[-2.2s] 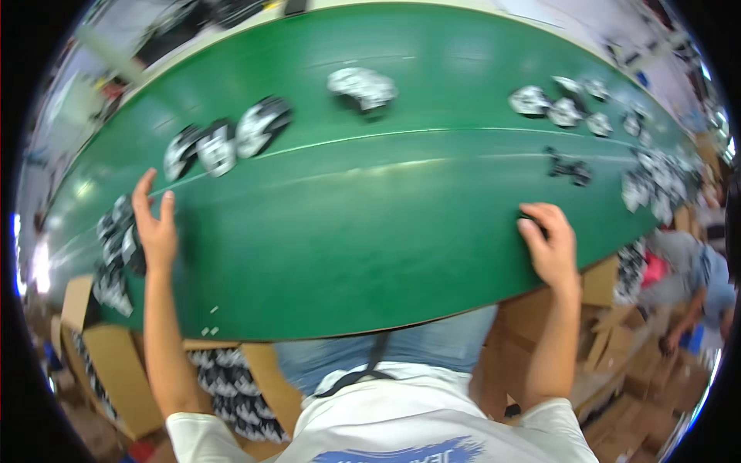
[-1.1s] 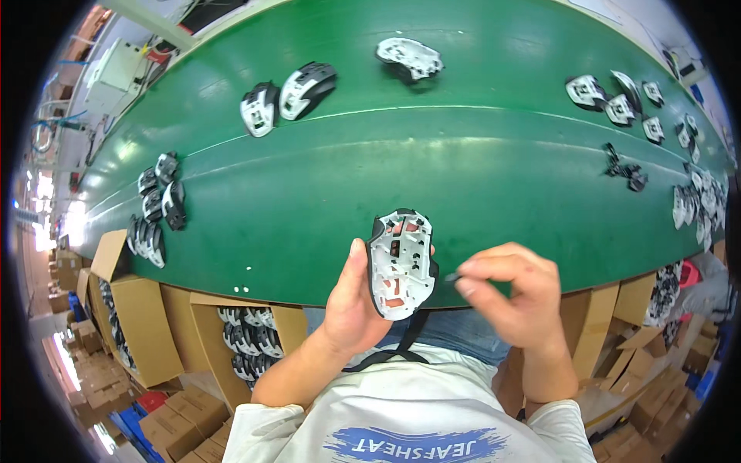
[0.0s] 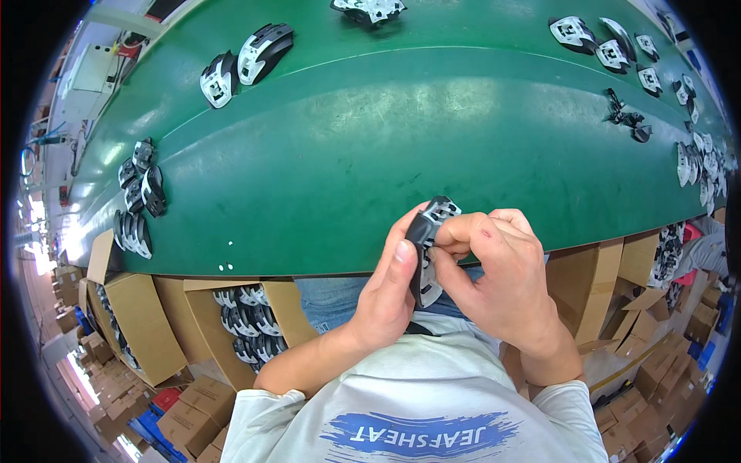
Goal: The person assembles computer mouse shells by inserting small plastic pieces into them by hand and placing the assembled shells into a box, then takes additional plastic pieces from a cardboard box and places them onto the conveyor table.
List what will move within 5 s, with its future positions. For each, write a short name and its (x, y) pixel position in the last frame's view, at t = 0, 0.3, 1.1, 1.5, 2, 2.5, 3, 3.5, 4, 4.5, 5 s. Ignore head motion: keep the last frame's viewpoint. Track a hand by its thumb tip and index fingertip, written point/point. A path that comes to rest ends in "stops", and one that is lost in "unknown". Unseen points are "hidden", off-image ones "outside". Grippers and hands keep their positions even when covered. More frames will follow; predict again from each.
black and white mouse shell: (428, 251) (428, 249) (433, 252) (436, 258) (447, 248) (444, 245) (425, 226) (213, 259) (242, 356) hidden hidden
small black plastic piece: (430, 245) (431, 241) (428, 245) (431, 254) (443, 250) (431, 233) (418, 216) (212, 252) hidden hidden hidden
left hand: (397, 240)/(432, 207) (393, 237)/(430, 204) (388, 229)/(442, 210) (384, 226)/(443, 210) (407, 231)/(446, 205) (414, 244)/(442, 200) (362, 194)/(432, 175) (179, 268)/(206, 230) (241, 356)/(235, 358) (209, 342)/(205, 341) (181, 108)/(164, 104)
right hand: (444, 244)/(446, 242) (447, 242)/(451, 241) (446, 265)/(447, 229) (436, 301)/(441, 245) (455, 304)/(446, 274) (445, 302)/(437, 273) (492, 265)/(491, 226) (597, 113)/(604, 94) unknown

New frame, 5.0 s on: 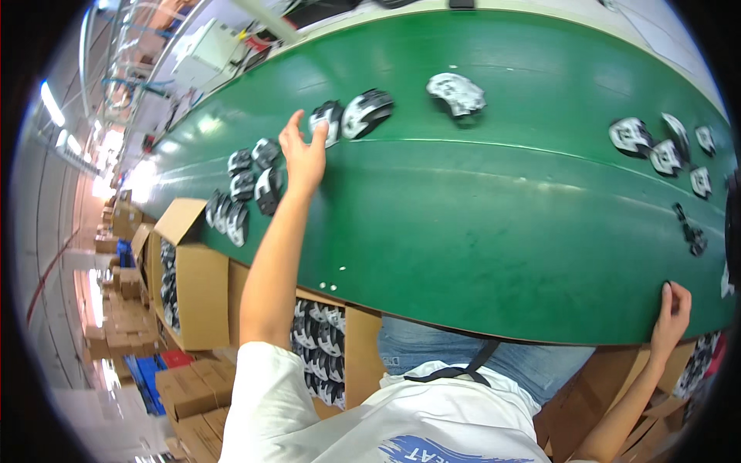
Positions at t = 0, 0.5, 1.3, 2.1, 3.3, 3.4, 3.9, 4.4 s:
black and white mouse shell: (326, 122) (325, 181) (503, 310) (510, 322) (513, 312) (501, 309) (355, 288) (294, 379)
small black plastic piece: (668, 284) (583, 309) (513, 311) (513, 318) hidden hidden (350, 283) hidden
left hand: (319, 128)/(299, 116) (301, 157)/(344, 154) (484, 293)/(521, 273) (483, 298)/(530, 285) (508, 320)/(516, 273) (500, 311)/(510, 271) (319, 273)/(358, 253) (300, 379)/(288, 370)
right hand: (669, 288)/(670, 286) (585, 312)/(594, 304) (525, 311)/(535, 311) (525, 340)/(536, 320) (497, 368)/(503, 347) (490, 365)/(498, 341) (675, 204)/(682, 190) unknown

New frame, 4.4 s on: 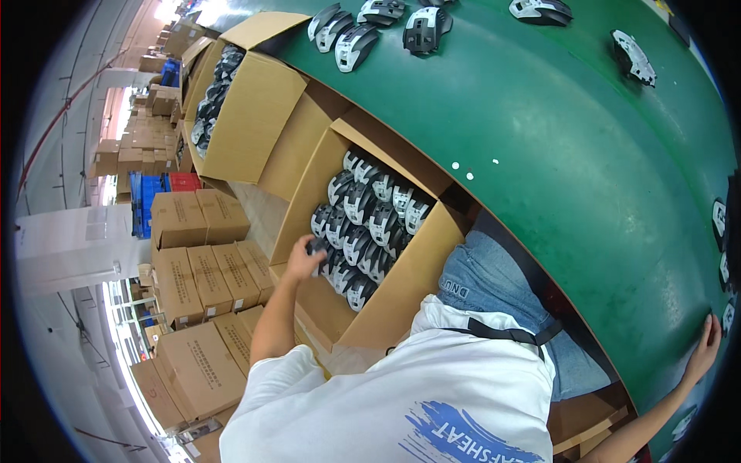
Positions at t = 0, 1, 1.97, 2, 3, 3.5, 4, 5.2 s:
black and white mouse shell: (541, 10) (541, 10) (619, 293) (622, 299) (618, 343) (618, 345) (623, 356) (620, 351)
small black plastic piece: hidden (672, 342) (643, 347) (641, 343) (633, 347) (627, 347) (627, 359) (626, 350)
left hand: (325, 251)/(315, 235) (403, 72)/(399, 51) (614, 257)/(631, 278) (618, 262)/(634, 284) (633, 320)/(631, 335) (632, 328)/(631, 332) (633, 345)/(634, 334) (629, 337)/(634, 334)

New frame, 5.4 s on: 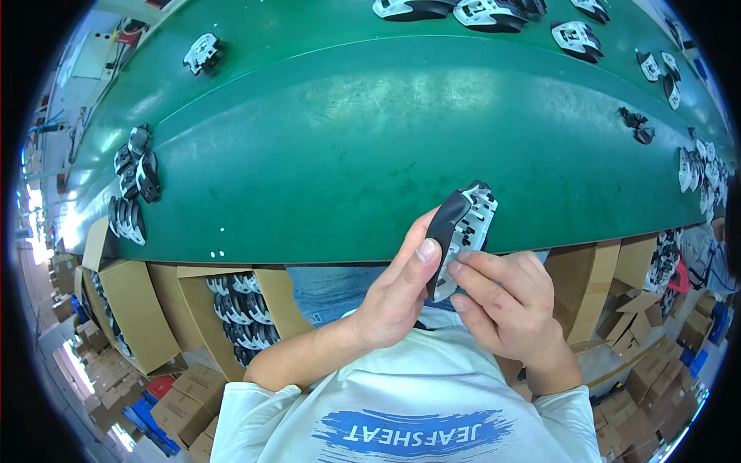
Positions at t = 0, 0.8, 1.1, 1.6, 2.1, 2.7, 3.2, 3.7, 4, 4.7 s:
black and white mouse shell: (460, 240) (444, 234) (447, 234) (450, 231) (436, 229) (237, 257) (271, 386) hidden hidden hidden
black and white mouse shell: (203, 53) (203, 53) (203, 53) (203, 53) (203, 53) (203, 53) (203, 53) (203, 53) (203, 53) (219, 68)
small black plastic piece: hidden hidden hidden hidden hidden hidden (626, 101) (627, 111) (608, 141) (554, 201)
left hand: (425, 238)/(456, 207) (419, 251)/(434, 205) (421, 244)/(441, 206) (424, 247)/(441, 203) (367, 215)/(447, 207) (201, 271)/(232, 238) (263, 377)/(270, 379) (204, 374)/(199, 379) (150, 260)/(138, 254) (250, 89)/(234, 72)
right hand: (458, 296)/(458, 269) (441, 300)/(440, 268) (447, 299)/(444, 269) (446, 298)/(442, 265) (467, 296)/(467, 265) (631, 138)/(640, 119) (625, 108)/(630, 102) (619, 121)/(620, 111) (609, 140)/(609, 137) (541, 202)/(547, 193)

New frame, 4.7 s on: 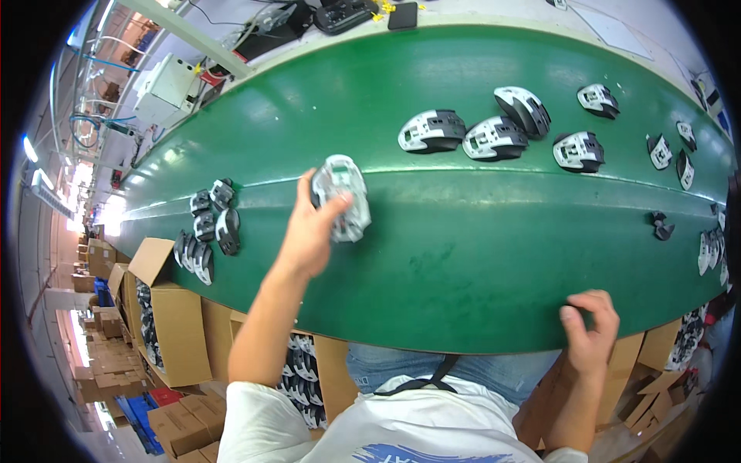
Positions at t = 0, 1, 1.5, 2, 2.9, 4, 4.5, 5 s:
black and white mouse shell: (342, 198) (483, 324) (457, 353) (461, 343) (455, 344) (455, 328) (316, 335) (288, 442)
small black plastic piece: (575, 309) (495, 310) (469, 344) (464, 337) (454, 338) (450, 323) (310, 329) hidden
left hand: (346, 195)/(326, 168) (431, 323)/(466, 295) (435, 317)/(490, 310) (434, 354)/(460, 284) (424, 327)/(456, 290) (426, 299)/(451, 276) (278, 320)/(298, 288) (279, 423)/(281, 421)
right hand: (565, 310)/(571, 303) (497, 316)/(506, 304) (482, 342)/(488, 339) (470, 343)/(478, 340) (477, 366)/(472, 343) (465, 369)/(462, 348) (615, 237)/(616, 216) (615, 179)/(619, 163)

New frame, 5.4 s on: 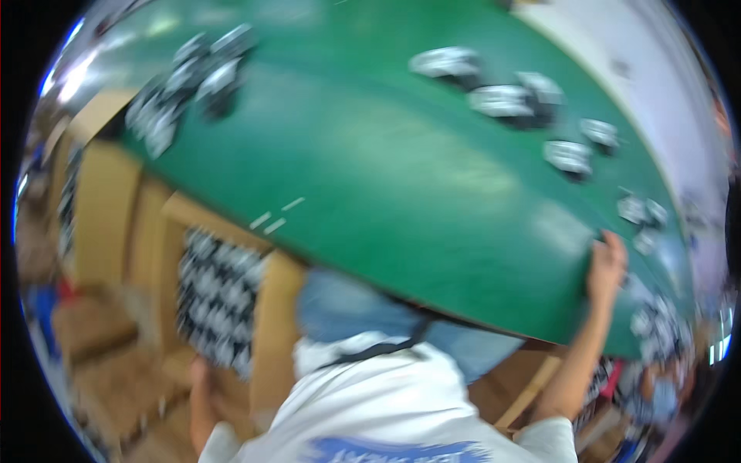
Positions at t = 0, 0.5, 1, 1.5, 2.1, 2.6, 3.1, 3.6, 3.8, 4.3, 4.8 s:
black and white mouse shell: (447, 66) (447, 66) (433, 54) (375, 130) (469, 164) stops
small black plastic piece: (601, 237) (599, 261) hidden hidden hidden hidden hidden hidden hidden hidden hidden
handful of black plastic pieces: hidden hidden hidden hidden hidden hidden (476, 357) (475, 384) (498, 399) (609, 309) (602, 246)
left hand: (206, 348)/(209, 350) (242, 94)/(244, 72) (423, 63)/(430, 29) (374, 142)/(383, 101) (573, 336)/(595, 325) (581, 339)/(597, 330) (583, 340)/(598, 330) (588, 340)/(601, 335) (593, 337)/(605, 333) (629, 276)/(626, 282) (599, 223)/(599, 220)
right hand: (604, 248)/(611, 237) (599, 265)/(606, 257) (625, 278)/(643, 283) (584, 333)/(594, 329) (489, 375)/(486, 374) (480, 370)/(465, 390) (480, 341)/(479, 358) (481, 374)/(478, 379) (505, 393)/(502, 395) (611, 309)/(618, 304) (591, 260)/(621, 243)

